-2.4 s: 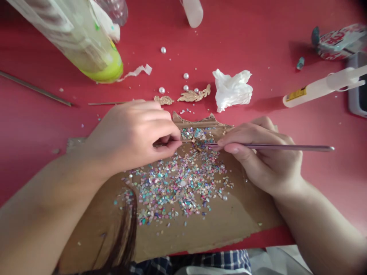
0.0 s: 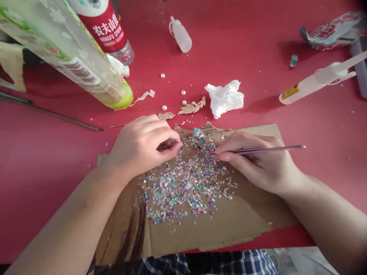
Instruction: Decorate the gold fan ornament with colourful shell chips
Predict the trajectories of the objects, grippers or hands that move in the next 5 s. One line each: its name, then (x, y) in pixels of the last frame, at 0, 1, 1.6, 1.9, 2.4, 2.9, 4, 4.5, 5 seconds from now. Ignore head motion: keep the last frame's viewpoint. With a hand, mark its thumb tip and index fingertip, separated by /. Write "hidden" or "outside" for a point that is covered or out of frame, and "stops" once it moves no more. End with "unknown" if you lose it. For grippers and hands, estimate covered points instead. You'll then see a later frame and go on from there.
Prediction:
purple tweezers: (254, 151) (259, 147) (264, 144) (263, 148) (263, 148) (263, 147) (266, 148) stops
right hand: (219, 156)/(219, 160) (224, 149)/(224, 156) (228, 150)/(228, 158) (227, 151)/(227, 158) stops

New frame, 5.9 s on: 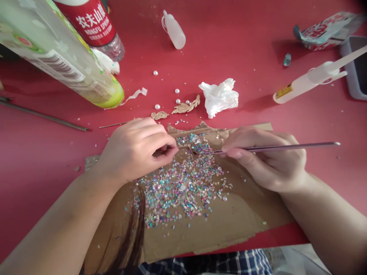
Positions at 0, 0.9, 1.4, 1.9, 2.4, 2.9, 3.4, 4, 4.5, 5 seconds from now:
purple tweezers: (273, 148) (265, 152) (263, 153) (262, 152) (267, 150) (270, 143) (272, 147) (259, 157) (247, 169) (244, 174)
gold fan ornament with shell chips: (194, 143) (194, 144) (194, 144) (194, 143) (194, 144) (195, 144) (194, 140) (192, 135) stops
right hand: (225, 153)/(225, 158) (222, 157)/(221, 163) (220, 157)/(222, 163) (219, 156)/(221, 163) (223, 156)/(224, 163) (227, 149)/(229, 155) (230, 151)/(234, 160) (217, 162)/(218, 168) (214, 168)/(215, 171) (207, 176)/(209, 176)

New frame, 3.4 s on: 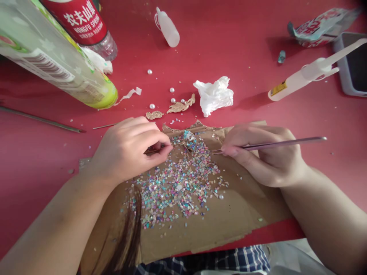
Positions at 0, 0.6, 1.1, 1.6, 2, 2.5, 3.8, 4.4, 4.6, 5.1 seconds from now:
purple tweezers: (266, 145) (253, 155) (241, 167) (238, 172) (247, 167) (253, 168) (258, 157) (273, 150) (269, 151) (265, 151)
right hand: (225, 149)/(229, 159) (211, 161)/(214, 167) (209, 167)/(211, 170) (202, 175)/(205, 175) (206, 173)/(211, 176) (212, 169)/(216, 174) (216, 161)/(221, 168) (222, 151)/(227, 162) (220, 152)/(226, 161) (218, 152)/(224, 162)

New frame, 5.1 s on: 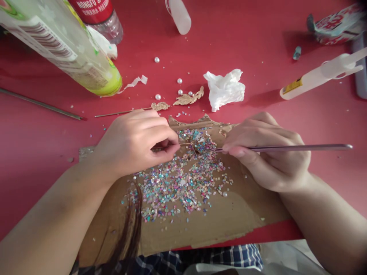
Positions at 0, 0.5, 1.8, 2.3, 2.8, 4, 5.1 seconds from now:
purple tweezers: (280, 148) (280, 151) (275, 150) (274, 148) (274, 147) (262, 139) (261, 136)
right hand: (227, 148)/(232, 158) (227, 151)/(232, 160) (224, 151)/(229, 158) (223, 150)/(228, 159) (224, 148)/(228, 157) (222, 139)/(223, 144) (222, 137)/(223, 143)

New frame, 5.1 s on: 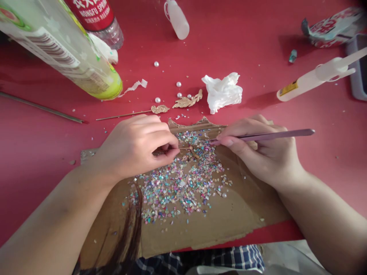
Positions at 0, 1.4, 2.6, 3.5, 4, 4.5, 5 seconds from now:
purple tweezers: (258, 137) (256, 103) (239, 101) stops
gold fan ornament with shell chips: (191, 142) (204, 138) (183, 139) (164, 131) (163, 128) (163, 130) (166, 125)
left hand: (175, 145)/(172, 151) (178, 156)/(176, 156) (175, 158)/(166, 152) (155, 156)/(151, 144) (155, 154)/(150, 143) (156, 154)/(152, 142) (158, 152)/(154, 142)
right hand: (220, 139)/(221, 145) (241, 99)/(227, 107) (224, 104)/(220, 102) stops

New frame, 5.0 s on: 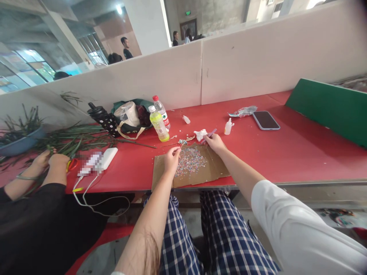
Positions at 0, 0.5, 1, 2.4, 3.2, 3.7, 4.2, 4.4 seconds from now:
gold fan ornament with shell chips: (182, 142) (185, 144) (185, 144) (196, 140) stops
left hand: (180, 149)/(179, 149) (182, 149)/(181, 149) (182, 149)/(181, 149) (189, 141)/(190, 141) stops

